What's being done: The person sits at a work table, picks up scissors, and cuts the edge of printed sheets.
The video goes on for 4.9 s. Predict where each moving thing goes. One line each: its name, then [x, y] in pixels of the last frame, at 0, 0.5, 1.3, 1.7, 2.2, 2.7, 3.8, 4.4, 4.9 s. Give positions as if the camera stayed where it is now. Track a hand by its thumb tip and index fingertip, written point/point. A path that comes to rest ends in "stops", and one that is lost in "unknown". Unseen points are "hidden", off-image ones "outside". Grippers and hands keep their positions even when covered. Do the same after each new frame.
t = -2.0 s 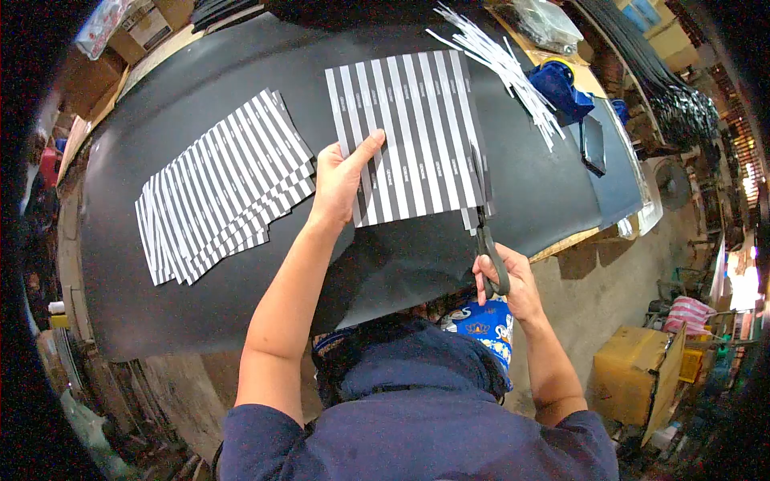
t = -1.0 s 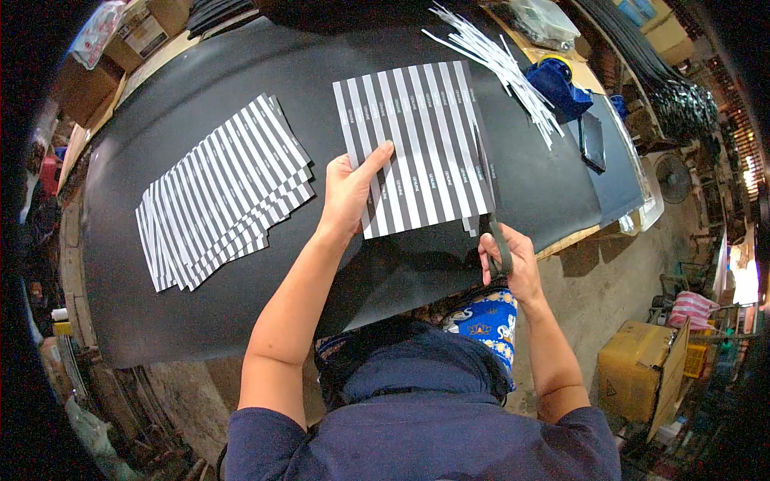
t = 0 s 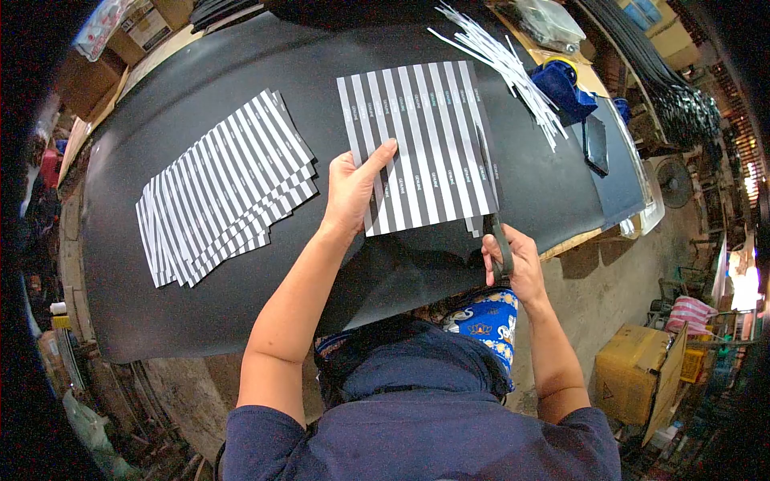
black-and-white striped printed sheet: [417, 147] [423, 150] [422, 151] [422, 151] [422, 151] [422, 152] [437, 164] stops
large black-handled scissors: [493, 203] [498, 200] [495, 198] [496, 199] [496, 199] [496, 199] [503, 181] [505, 166] [504, 164]
right hand: [486, 237]/[485, 250] [490, 228]/[484, 243] [488, 229]/[484, 242] [489, 230]/[487, 244] [488, 230]/[487, 246] [489, 229]/[486, 244] [507, 218]/[489, 230] [502, 213]/[487, 215] [504, 211]/[488, 217]

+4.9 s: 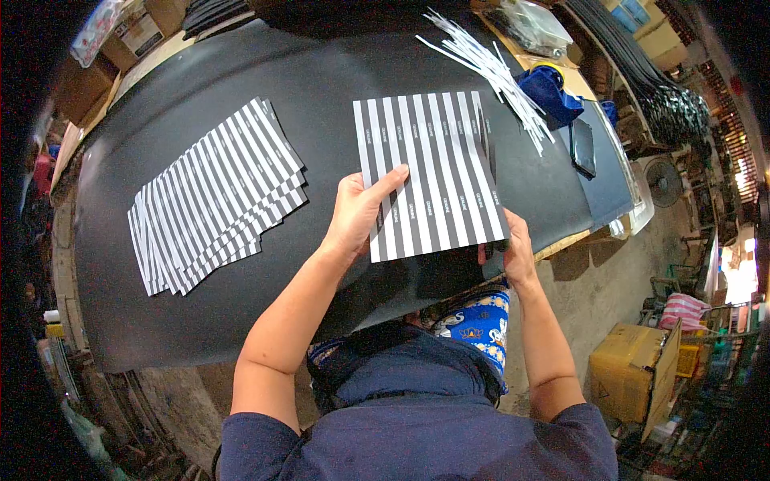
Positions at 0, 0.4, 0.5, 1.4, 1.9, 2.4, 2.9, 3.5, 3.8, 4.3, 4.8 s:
black-and-white striped printed sheet: [428, 173] [429, 172] [428, 173] [428, 175] [427, 174] [433, 180] [429, 177] [428, 177] [428, 177] [418, 168] [373, 139]
large black-handled scissors: [491, 170] [491, 167] [490, 166] [488, 160] [486, 154] [491, 148] [484, 141] [483, 141] [482, 142] [482, 157] [473, 243]
left hand: [401, 170]/[406, 178] [402, 170]/[408, 176] [401, 170]/[406, 176] [403, 172]/[406, 177] [402, 171]/[406, 177] [408, 175]/[412, 183] [405, 174]/[411, 180] [404, 173]/[410, 180] [402, 174]/[408, 180] [392, 167]/[396, 173] [353, 140]/[356, 142]
right hand: [492, 215]/[476, 222] [492, 216]/[475, 218] [491, 216]/[474, 218] [492, 219]/[475, 222] [492, 218]/[475, 223] [492, 205]/[476, 209] [487, 188]/[470, 188] [484, 192]/[469, 192] [484, 191]/[467, 192] [483, 190]/[466, 193] [469, 289]/[469, 290]

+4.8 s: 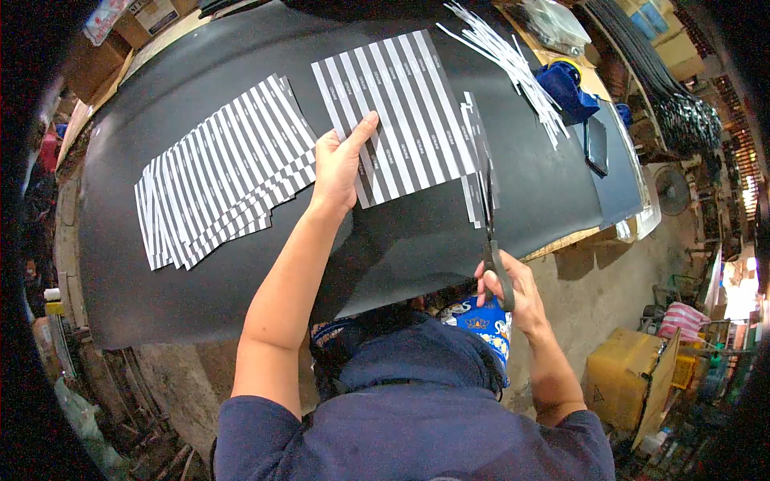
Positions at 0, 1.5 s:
left hand: [373, 117]/[375, 120] [389, 126]/[392, 126]
right hand: [482, 274]/[481, 276] [479, 256]/[480, 264]

